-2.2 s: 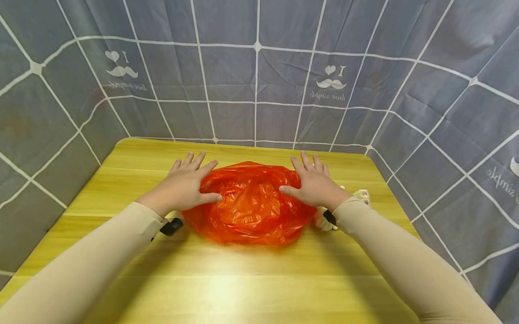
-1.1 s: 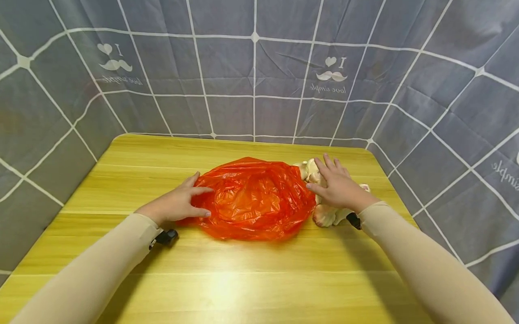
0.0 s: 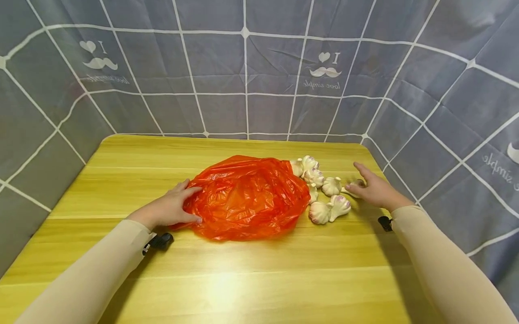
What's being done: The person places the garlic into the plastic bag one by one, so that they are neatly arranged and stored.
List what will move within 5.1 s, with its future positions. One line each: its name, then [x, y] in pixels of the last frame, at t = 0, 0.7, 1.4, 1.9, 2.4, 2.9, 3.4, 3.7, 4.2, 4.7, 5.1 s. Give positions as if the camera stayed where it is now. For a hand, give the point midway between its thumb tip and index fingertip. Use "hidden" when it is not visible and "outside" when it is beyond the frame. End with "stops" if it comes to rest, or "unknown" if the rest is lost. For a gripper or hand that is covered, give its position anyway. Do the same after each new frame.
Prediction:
garlic bulb: [355, 187] [355, 187] [358, 188] [351, 173] [308, 163] [264, 166] [241, 186] [239, 194] [240, 196] stops
right hand: [348, 173] [352, 186] [354, 189] [348, 174] [305, 166] [261, 170] [239, 189] [237, 195] [237, 199] stops

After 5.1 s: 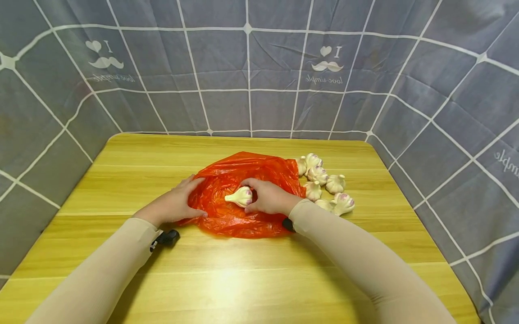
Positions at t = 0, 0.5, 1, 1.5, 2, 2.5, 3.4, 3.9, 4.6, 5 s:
garlic bulb: [343, 203] [343, 203] [343, 203] [343, 203] [343, 203] [343, 203] [341, 205] [341, 205] [346, 192] [334, 178]
right hand: [239, 198] [245, 190] [279, 165] [332, 179] [343, 199] [340, 204] [337, 205] [337, 205] [342, 191] [330, 178]

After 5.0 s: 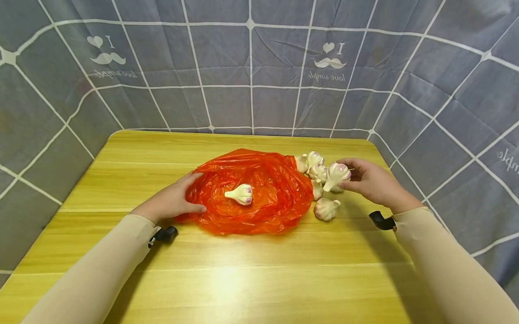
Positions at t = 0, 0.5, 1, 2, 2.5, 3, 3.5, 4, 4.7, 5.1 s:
garlic bulb: [337, 176] [290, 171] [270, 179] [264, 191] [263, 193] stops
right hand: [334, 176] [288, 172] [268, 180] [261, 192] [261, 193] [281, 173] [319, 182] [321, 203] [322, 211] [322, 207]

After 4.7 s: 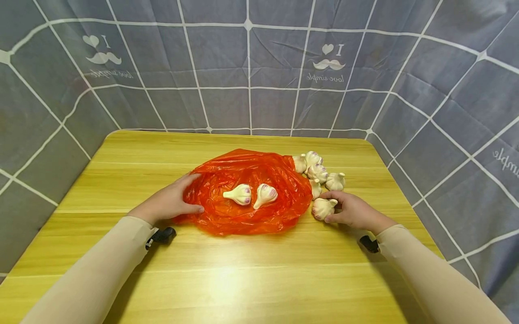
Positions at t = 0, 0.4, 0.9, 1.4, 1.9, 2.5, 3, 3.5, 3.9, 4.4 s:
garlic bulb: [323, 209] [324, 206] [314, 175] [271, 166] [230, 171] [227, 178] [226, 183] stops
right hand: [320, 211] [320, 207] [311, 176] [267, 168] [225, 173] [222, 179] [222, 183] [223, 183] [225, 162] [272, 149]

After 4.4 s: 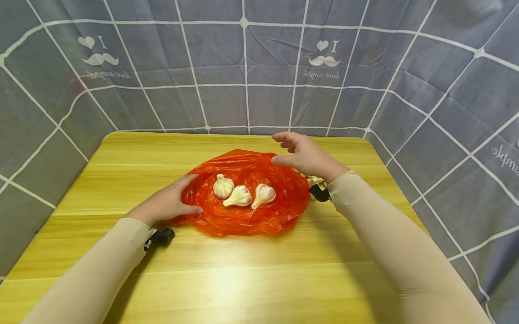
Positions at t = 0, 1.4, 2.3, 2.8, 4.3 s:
garlic bulb: [333, 181] [333, 181] [333, 180] [333, 180] [319, 157]
right hand: [268, 149] [329, 174] [328, 179] [327, 179] [314, 156]

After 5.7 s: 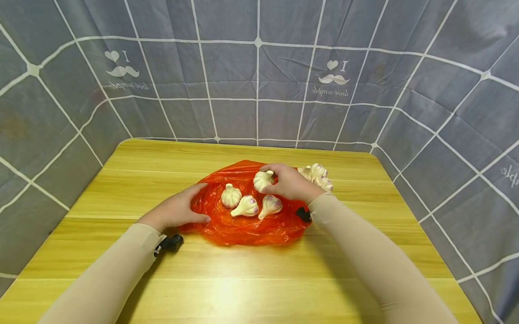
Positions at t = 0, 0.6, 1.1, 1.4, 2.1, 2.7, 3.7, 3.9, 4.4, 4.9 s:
garlic bulb: [264, 181] [252, 190] stops
right hand: [258, 181] [257, 191] [267, 176] [293, 161] [320, 173] [316, 190] [312, 201] stops

